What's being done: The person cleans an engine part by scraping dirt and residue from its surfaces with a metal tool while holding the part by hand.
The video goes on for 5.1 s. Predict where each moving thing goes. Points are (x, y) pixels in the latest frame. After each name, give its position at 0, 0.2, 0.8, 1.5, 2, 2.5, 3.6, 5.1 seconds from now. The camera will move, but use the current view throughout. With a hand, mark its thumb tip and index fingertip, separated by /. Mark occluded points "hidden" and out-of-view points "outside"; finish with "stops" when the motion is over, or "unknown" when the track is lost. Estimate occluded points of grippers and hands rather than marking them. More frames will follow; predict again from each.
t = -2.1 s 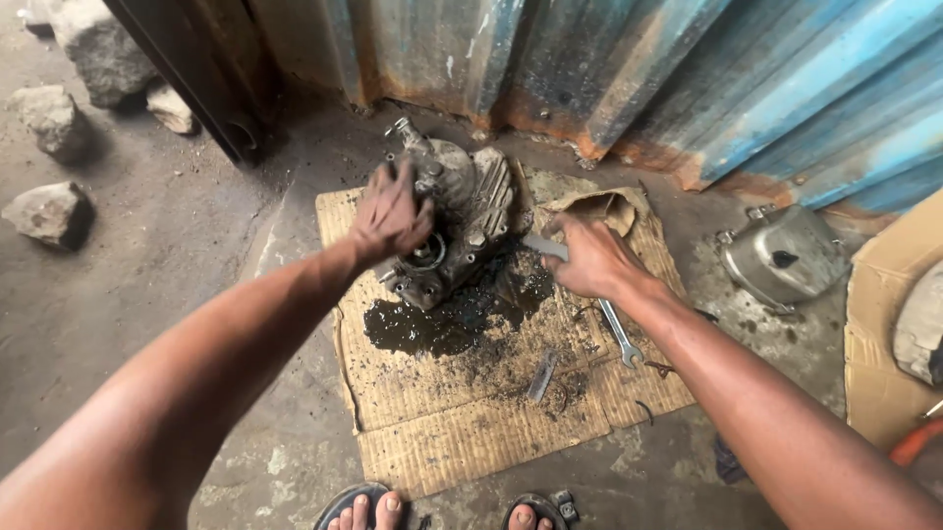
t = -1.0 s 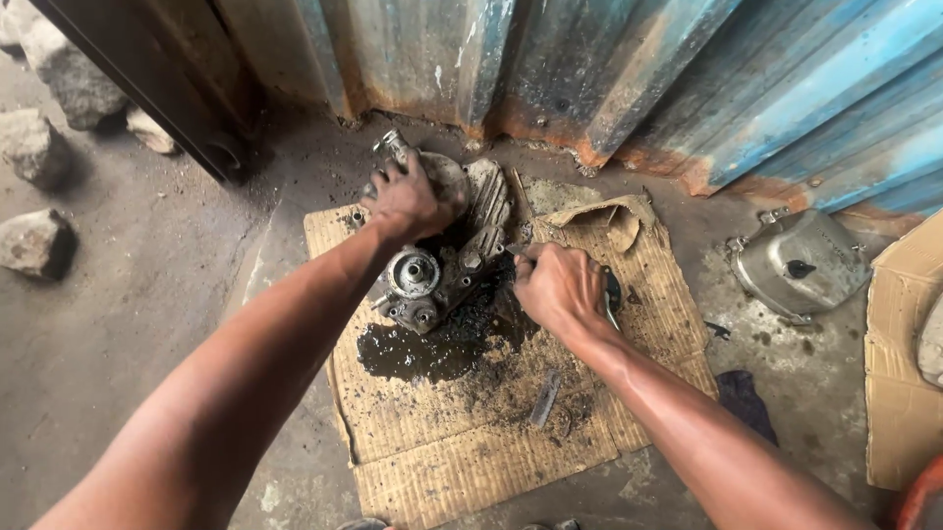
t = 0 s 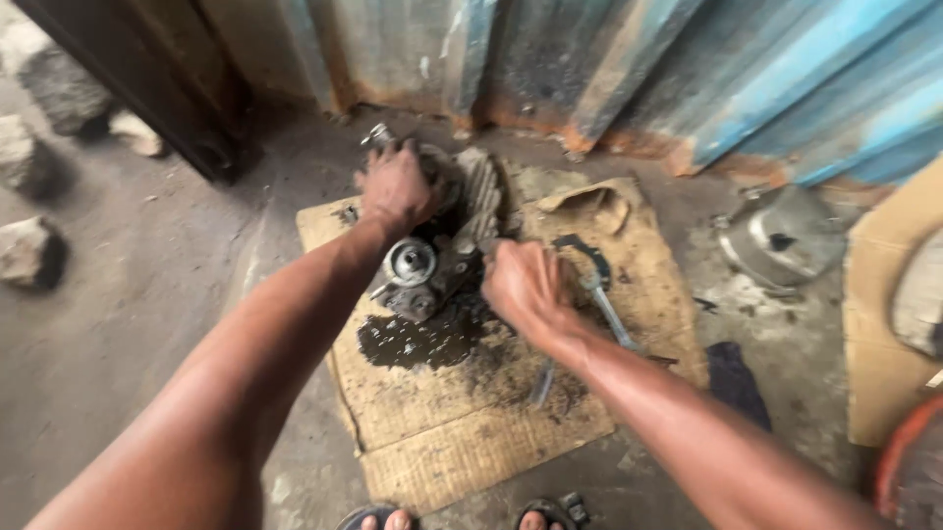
flat metal scraper: (491, 246) (502, 236) (503, 220) (442, 254) (448, 257) (454, 261) hidden (467, 289)
left hand: (443, 181)/(412, 150) (439, 174)/(411, 153) (442, 173)/(407, 144) (425, 182)/(409, 158) (419, 179)/(411, 148) (412, 185)/(405, 150) (428, 189)/(418, 169) (413, 180)/(412, 160)
right hand: (514, 269)/(501, 264) (520, 253)/(515, 247) (520, 238)/(515, 244) (457, 276)/(451, 285) (470, 259)/(465, 268) (450, 252)/(462, 254) (459, 226)/(472, 229) (492, 242)/(494, 242)

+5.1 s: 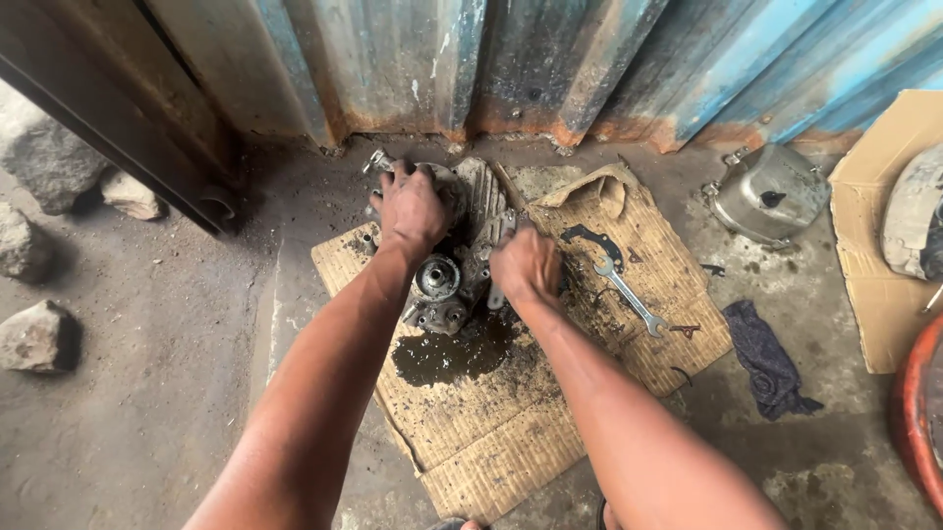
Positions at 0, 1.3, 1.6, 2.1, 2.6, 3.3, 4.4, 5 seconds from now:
greasy engine casing: (449, 243) (449, 242) (448, 247) (450, 242) (451, 236) (449, 236) (466, 272) (474, 289)
flat metal scraper: (498, 291) (506, 275) (499, 299) (555, 141) (511, 194) (505, 202) (550, 215) (555, 272)
left hand: (429, 196)/(424, 178) (437, 201)/(427, 178) (435, 196)/(427, 163) (439, 215)/(417, 171) (436, 184)/(423, 169) (436, 190)/(421, 165) (480, 243)/(454, 187) (492, 248)/(479, 238)
right hand: (515, 243)/(515, 242) (518, 225)/(520, 225) (503, 240)/(506, 243) (576, 152)/(567, 141) (539, 203)/(526, 189) (538, 214)/(522, 213) (572, 223)/(564, 226) (564, 283)/(559, 281)

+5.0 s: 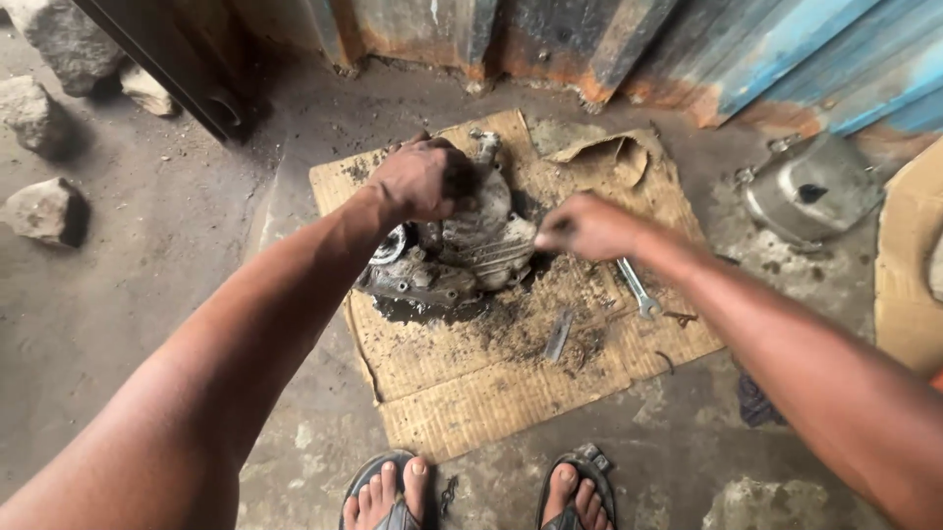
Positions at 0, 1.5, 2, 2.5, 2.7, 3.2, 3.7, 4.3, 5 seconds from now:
flat metal scraper: (536, 236) (564, 217) (535, 233) (552, 233) (537, 243) hidden hidden hidden (538, 248)
left hand: (474, 199)/(464, 187) (460, 193)/(445, 206) (460, 200)/(465, 186) (464, 190)/(452, 196) (460, 189)/(446, 197) (467, 193)/(469, 196) (460, 193)/(459, 195) (472, 196)/(479, 189) (465, 194)/(474, 186)
right hand: (541, 248)/(540, 245) (544, 233)/(548, 230) (526, 244)/(530, 242) (541, 241)/(544, 244) (529, 249)/(541, 257) (550, 257)/(536, 241) (555, 243)/(560, 241) (545, 246)/(555, 245) (548, 257)/(552, 245)

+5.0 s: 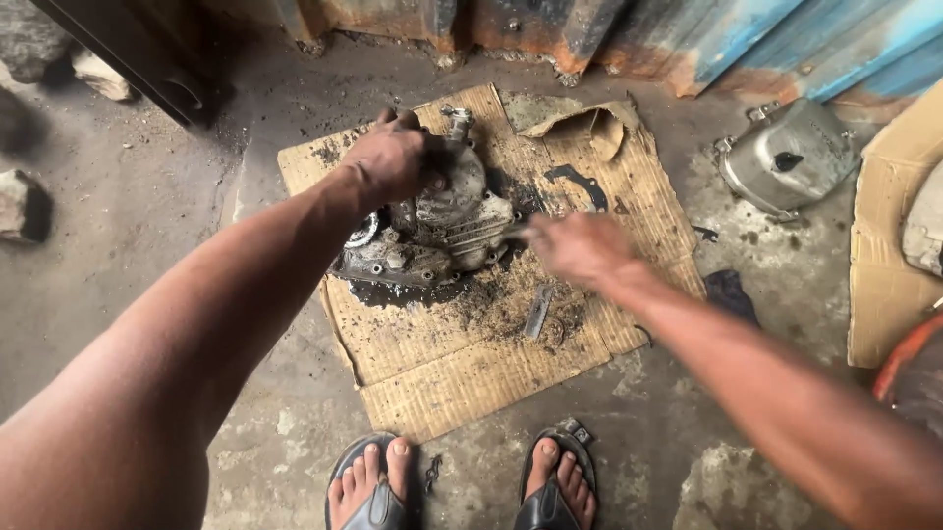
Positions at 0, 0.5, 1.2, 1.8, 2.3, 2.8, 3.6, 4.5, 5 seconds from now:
flat metal scraper: (519, 231) (509, 246) hidden hidden (501, 230) (500, 230) hidden hidden (507, 228)
left hand: (444, 177)/(453, 168) (435, 184)/(449, 172) (445, 178)/(454, 166) (443, 174)/(450, 167) (441, 177)/(446, 168) (430, 173)/(455, 158) (444, 164)/(434, 157) (439, 168)/(434, 164) (446, 165)/(430, 169)
right hand: (529, 240)/(534, 227) (528, 255)/(527, 244) (532, 216)/(539, 229) (530, 226)/(545, 229) (514, 233)/(540, 231) (496, 242)/(505, 227) (496, 204)/(512, 219) (484, 240)/(498, 220) (500, 237)/(529, 261)

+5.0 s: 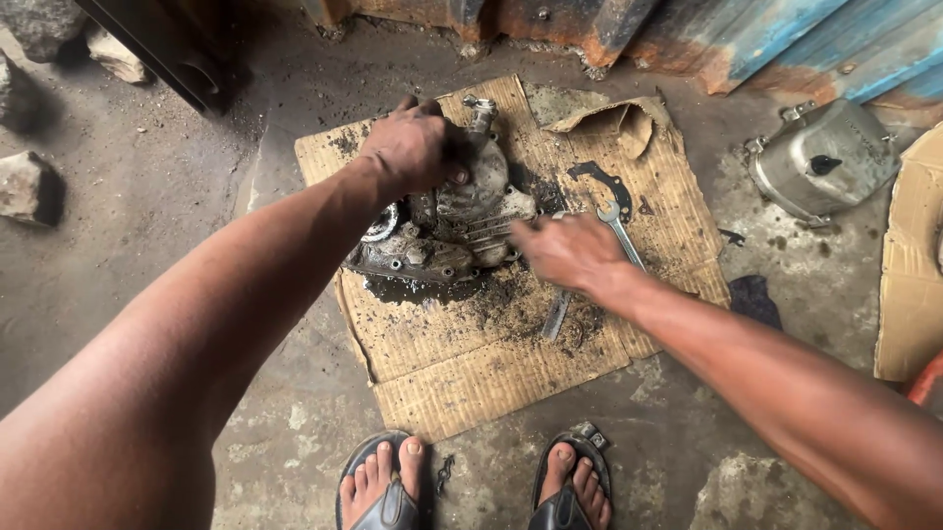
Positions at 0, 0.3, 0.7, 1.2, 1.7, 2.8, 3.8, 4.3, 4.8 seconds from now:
flat metal scraper: (528, 227) (548, 227) (543, 237) hidden hidden (497, 244) (482, 257) (549, 225) (577, 202)
left hand: (467, 159)/(449, 163) (469, 167)/(460, 154) (474, 165)/(463, 162) (465, 163)/(459, 150) (457, 161)/(458, 155) (461, 165)/(461, 161) (456, 169)/(446, 168) (431, 169)/(461, 166) (457, 172)/(468, 163)
right hand: (520, 236)/(550, 261) (533, 230)/(568, 260) (550, 248)/(544, 241) (537, 245)/(501, 227) (559, 238)/(535, 222) (518, 241)/(553, 278) (499, 240)/(535, 276) (575, 227)/(575, 216) (570, 220)/(581, 226)

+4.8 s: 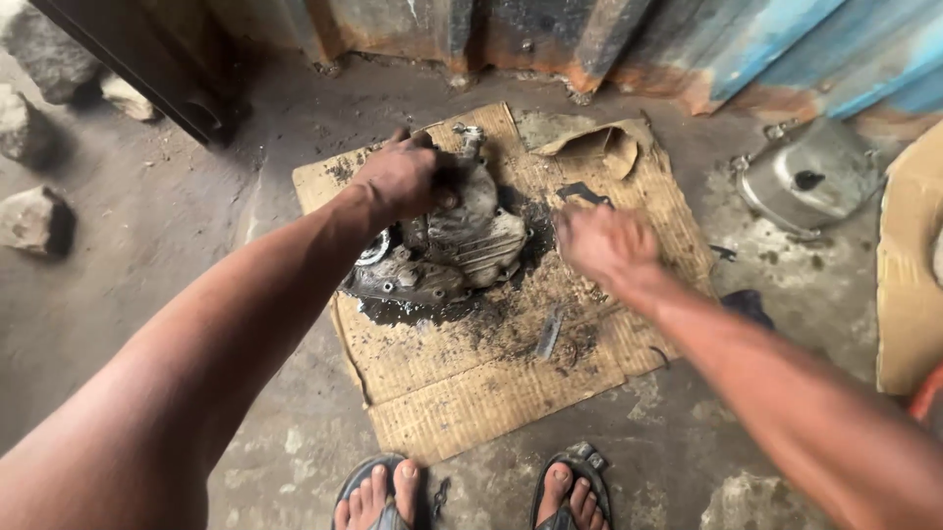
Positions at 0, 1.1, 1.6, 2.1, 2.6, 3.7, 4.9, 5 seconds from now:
flat metal scraper: (563, 215) (589, 187) (585, 204) (554, 201) (539, 192) (510, 192) hidden hidden
left hand: (446, 192)/(456, 184) (445, 185)/(460, 170) (445, 186)/(457, 175) (449, 189)/(458, 170) (448, 180)/(451, 167) stops
right hand: (557, 233)/(569, 238) (602, 207)/(602, 186) (608, 178)/(601, 166) (570, 108)/(559, 137) (577, 98)/(568, 121) (503, 108)/(501, 122) (488, 105)/(493, 136) (500, 78)/(510, 113)

